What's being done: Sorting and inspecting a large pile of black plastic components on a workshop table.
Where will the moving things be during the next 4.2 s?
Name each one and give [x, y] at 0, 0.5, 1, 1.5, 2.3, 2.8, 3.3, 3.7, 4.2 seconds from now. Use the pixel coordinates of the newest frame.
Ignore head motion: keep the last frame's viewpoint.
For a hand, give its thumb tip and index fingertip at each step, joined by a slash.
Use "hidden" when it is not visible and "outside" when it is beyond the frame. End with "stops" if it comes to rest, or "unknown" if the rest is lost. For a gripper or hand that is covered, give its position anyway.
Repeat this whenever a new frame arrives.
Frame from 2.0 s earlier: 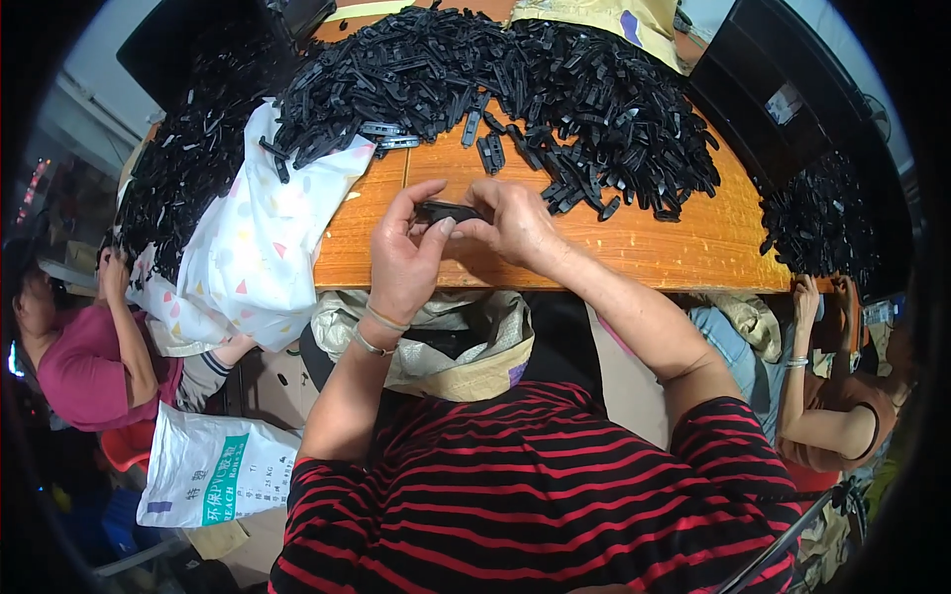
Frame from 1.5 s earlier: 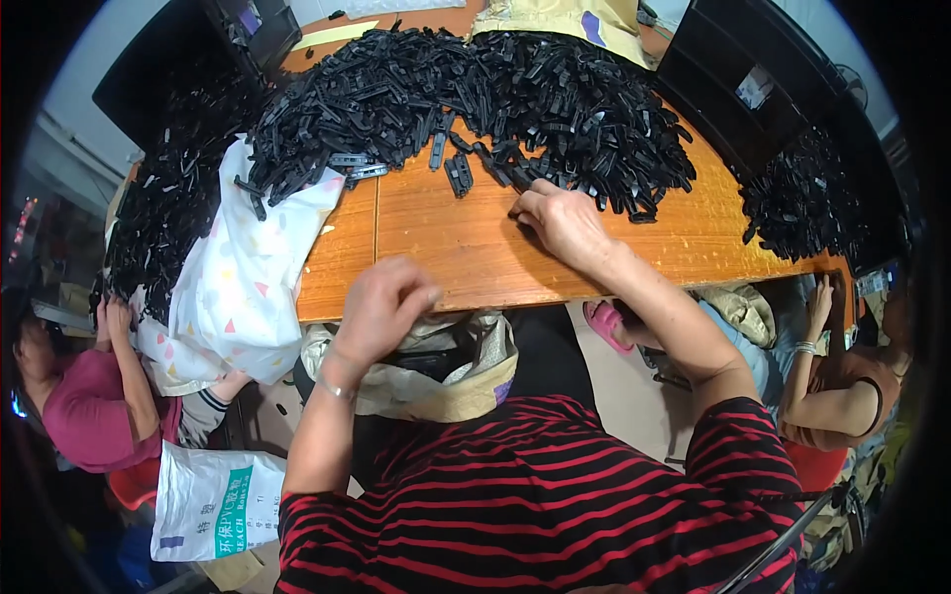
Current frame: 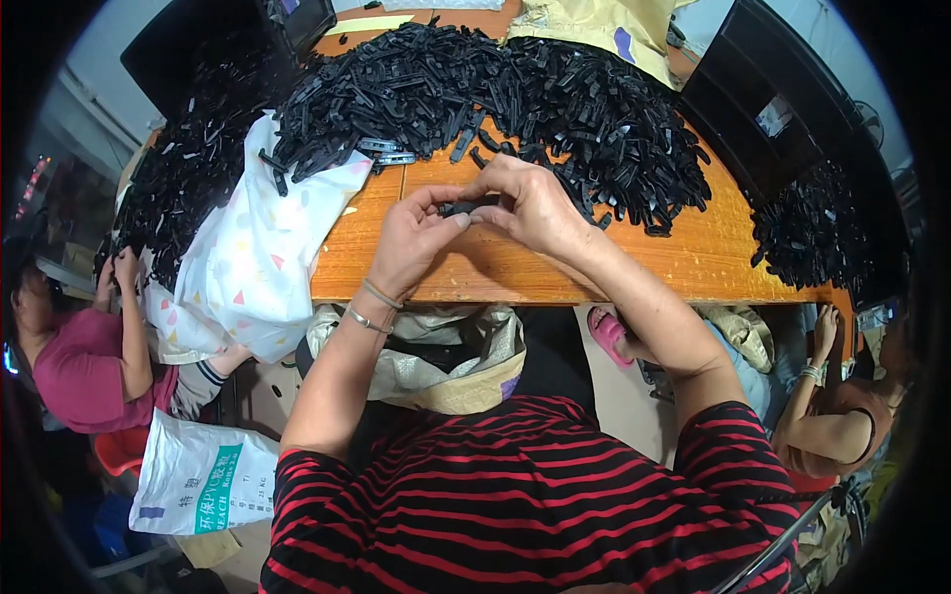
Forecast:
black plastic clip half: [478, 157] [478, 157] [478, 157] [486, 179] [462, 202] [460, 214] [454, 218] [455, 229] [454, 245]
black plastic clip half: hidden hidden hidden [528, 199] [476, 245] [484, 229] [479, 220] [462, 234] [454, 249]
left hand: [464, 217]/[463, 197] [464, 223]/[463, 197] [442, 325]/[446, 309] [472, 172]/[478, 163] [464, 214]/[462, 203] [466, 221]/[465, 206] [466, 229]/[461, 211] [475, 241]/[466, 217] [461, 248]/[455, 231]
right hand: [477, 214]/[475, 192] [468, 232]/[484, 206] [501, 277]/[505, 260] [533, 206]/[529, 185] [479, 247]/[479, 227] [486, 236]/[485, 216] [482, 234]/[482, 213] [475, 244]/[480, 222] [464, 273]/[475, 255]

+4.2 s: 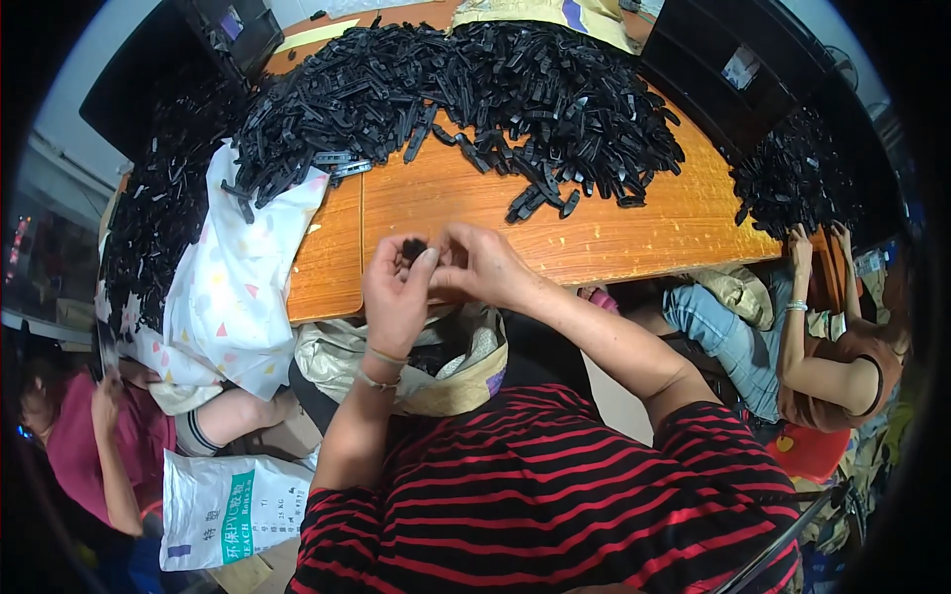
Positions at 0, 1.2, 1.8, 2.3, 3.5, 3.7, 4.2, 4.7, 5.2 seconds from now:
black plastic clip half: [415, 144] [418, 160] [422, 211] [417, 231] [420, 240] [419, 236] hidden hidden hidden
black plastic clip half: hidden [474, 187] [459, 190] [470, 223] [442, 234] [441, 232] hidden hidden hidden
black plastic clip half: hidden hidden hidden hidden [452, 186] [452, 186] [452, 186] [442, 189] [471, 213]
left hand: [425, 252]/[417, 234] [412, 165]/[405, 157] [416, 223]/[415, 209] [421, 236]/[419, 225] [426, 243]/[421, 221] [425, 243]/[412, 213] [421, 312]/[421, 299] [351, 172]/[355, 165] [391, 208]/[385, 199]
right hand: [433, 276]/[442, 255] [488, 188]/[483, 172] [472, 181]/[481, 174] [482, 224]/[484, 204] [435, 257]/[440, 227] [433, 251]/[439, 227] [447, 268]/[447, 250] [452, 197]/[444, 181] [481, 215]/[488, 202]

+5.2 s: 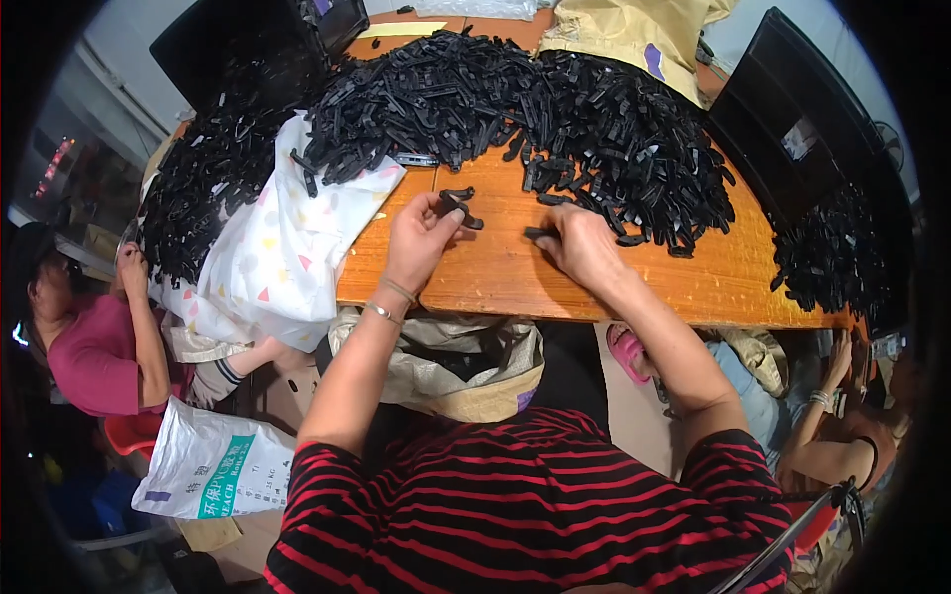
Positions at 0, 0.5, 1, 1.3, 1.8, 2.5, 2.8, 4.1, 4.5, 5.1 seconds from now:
black plastic clip half: [462, 217] [463, 228] [473, 239] [464, 239] [438, 300] hidden hidden hidden hidden hidden
black plastic clip half: [539, 233] [482, 230] [483, 238] [479, 239] [446, 301] hidden hidden hidden hidden hidden
black plastic clip half: [458, 193] [450, 197] [450, 197] [450, 197] [450, 197] [457, 198] [463, 203] [475, 230] [455, 313] hidden
black plastic clip half: hidden hidden hidden hidden hidden [547, 204] [511, 205] [498, 232] hidden hidden
left hand: [460, 212]/[456, 203] [473, 236]/[470, 220] [481, 247]/[471, 224] [481, 245]/[474, 232] [447, 299]/[445, 299] [445, 206]/[442, 187] [453, 214]/[452, 199] [479, 239]/[471, 208] [464, 324]/[467, 309] [410, 166]/[417, 140]
right hand: [543, 237]/[552, 226] [492, 238]/[497, 224] [487, 251]/[493, 224] [480, 253]/[491, 234] [446, 325]/[465, 303] [556, 212]/[560, 199] [520, 216]/[521, 198] [485, 247]/[496, 227] [502, 283]/[504, 262] [546, 187]/[532, 172]

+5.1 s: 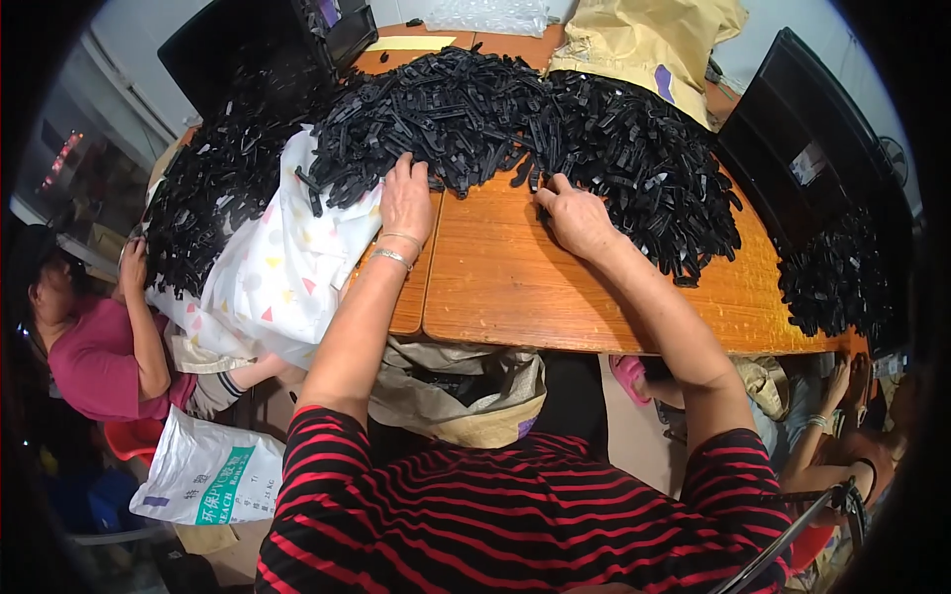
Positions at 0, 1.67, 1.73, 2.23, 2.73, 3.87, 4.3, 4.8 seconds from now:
black plastic clip half: [544, 217] [501, 236] [499, 240] [500, 254] [501, 256] hidden hidden hidden
black plastic clip half: hidden hidden hidden hidden hidden [543, 241] [550, 246] [554, 262]
handful of black plastic parts: hidden hidden hidden hidden hidden [444, 145] [476, 200] [492, 258]
left hand: [415, 187]/[422, 161] [482, 246]/[486, 227] [483, 246]/[488, 226] [492, 261]/[488, 232] [485, 260]/[482, 227] [476, 163]/[459, 124] [497, 221]/[505, 187] [485, 280]/[492, 249]
right hand: [552, 212]/[538, 196] [506, 242]/[505, 224] [505, 248]/[499, 229] [496, 264]/[500, 244] [489, 271]/[503, 254] [547, 248]/[552, 235] [554, 253]/[561, 239] [555, 273]/[571, 254]

